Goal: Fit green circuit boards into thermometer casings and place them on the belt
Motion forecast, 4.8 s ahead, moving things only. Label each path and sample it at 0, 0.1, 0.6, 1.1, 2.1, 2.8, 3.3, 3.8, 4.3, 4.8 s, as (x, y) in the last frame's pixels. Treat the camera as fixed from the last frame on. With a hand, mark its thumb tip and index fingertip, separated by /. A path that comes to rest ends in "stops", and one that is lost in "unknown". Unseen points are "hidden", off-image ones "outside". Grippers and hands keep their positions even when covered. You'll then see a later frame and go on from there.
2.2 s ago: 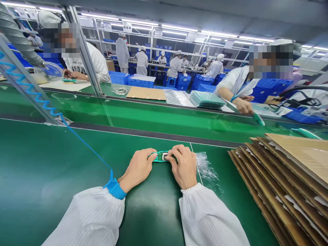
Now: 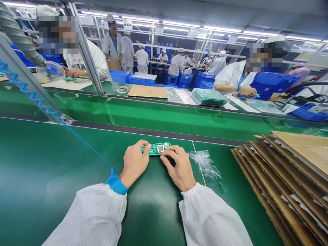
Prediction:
green thermometer casing with circuit board: (156, 149) (156, 149) (152, 144) (151, 144) (152, 145) (158, 139) (162, 139) (164, 147) (169, 150) (171, 148)
white thermometer front cover: hidden hidden hidden outside hidden (219, 156) (163, 150) (169, 147) (168, 153) (170, 152)
left hand: (148, 145)/(149, 147) (148, 145)/(149, 146) (143, 141)/(144, 143) (144, 141)/(144, 142) (151, 144)/(149, 143) (161, 144)/(160, 144) (156, 142)/(159, 138) (167, 153)/(167, 142) (166, 155)/(169, 146) (166, 156)/(170, 145)
right hand: (163, 155)/(161, 155) (163, 155)/(161, 155) (163, 155)/(163, 157) (211, 154)/(212, 155) unknown

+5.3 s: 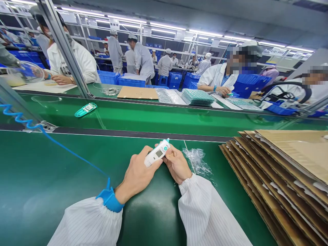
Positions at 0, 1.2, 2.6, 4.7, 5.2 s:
green thermometer casing with circuit board: (158, 154) (184, 116) stops
white thermometer front cover: (157, 153) (184, 114) stops
green thermometer casing with circuit board: (86, 109) (104, 110) (157, 148) hidden (150, 144)
white thermometer front cover: (326, 137) hidden hidden outside (295, 134)
left hand: (160, 159)/(155, 158) (113, 119)/(113, 119) (153, 153)/(154, 151) unknown
right hand: (168, 145)/(158, 146) (160, 153)/(162, 144) (159, 151)/(159, 155) outside unknown

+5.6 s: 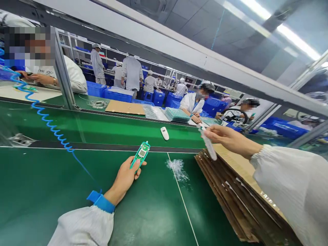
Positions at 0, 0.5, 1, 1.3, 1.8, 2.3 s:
green thermometer casing with circuit board: (140, 155) (145, 158) (153, 159) (154, 163) (152, 162) (155, 161)
white thermometer front cover: (208, 141) (149, 161) (152, 165) (152, 168) (151, 167) (155, 165)
left hand: (143, 157)/(143, 160) (145, 162)/(143, 155) (147, 165)/(147, 159) (152, 171)/(152, 164) (149, 172)/(149, 163) (152, 171)/(151, 160)
right hand: (210, 130)/(212, 138) (152, 157)/(149, 154) (160, 154)/(154, 153) (166, 152)/(157, 155) (163, 154)/(156, 155) (167, 153)/(158, 153)

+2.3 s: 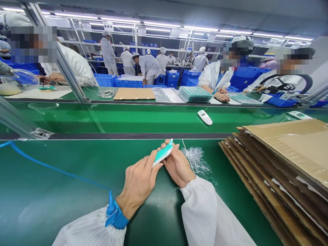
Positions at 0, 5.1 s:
green thermometer casing with circuit board: (163, 152) (189, 119)
white thermometer front cover: (163, 156) (189, 118)

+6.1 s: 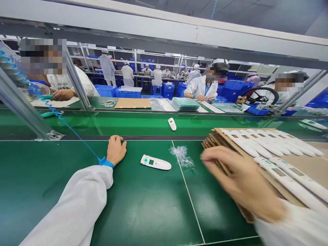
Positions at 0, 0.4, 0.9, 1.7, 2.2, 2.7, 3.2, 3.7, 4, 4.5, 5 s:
white thermometer front cover: (156, 163) (145, 150) (152, 152) (154, 157) stops
left hand: (125, 142)/(123, 140) (127, 153)/(128, 151) (146, 147)/(148, 145) (147, 150)/(148, 148) stops

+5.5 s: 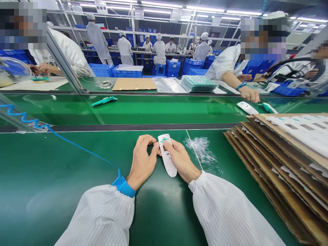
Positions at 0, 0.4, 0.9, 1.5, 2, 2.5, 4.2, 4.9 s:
white thermometer front cover: (167, 155) (167, 157) (168, 165) (157, 161) stops
green thermometer casing with circuit board: (104, 101) (104, 101) (104, 101) (104, 101) (104, 101) (104, 101) (162, 102) (159, 141)
left hand: (156, 144)/(158, 144) (155, 144)/(158, 143) (154, 145)/(156, 142) (154, 145)/(155, 142) (154, 145)/(156, 142) (153, 145)/(156, 142) (160, 109)/(156, 107) (152, 140)/(154, 137)
right hand: (162, 139)/(159, 143) (163, 142)/(160, 141) (166, 146)/(163, 137) (168, 144)/(165, 140) (168, 145)/(164, 141) (170, 147)/(164, 141) (167, 142)/(164, 140) (166, 139)/(165, 134)

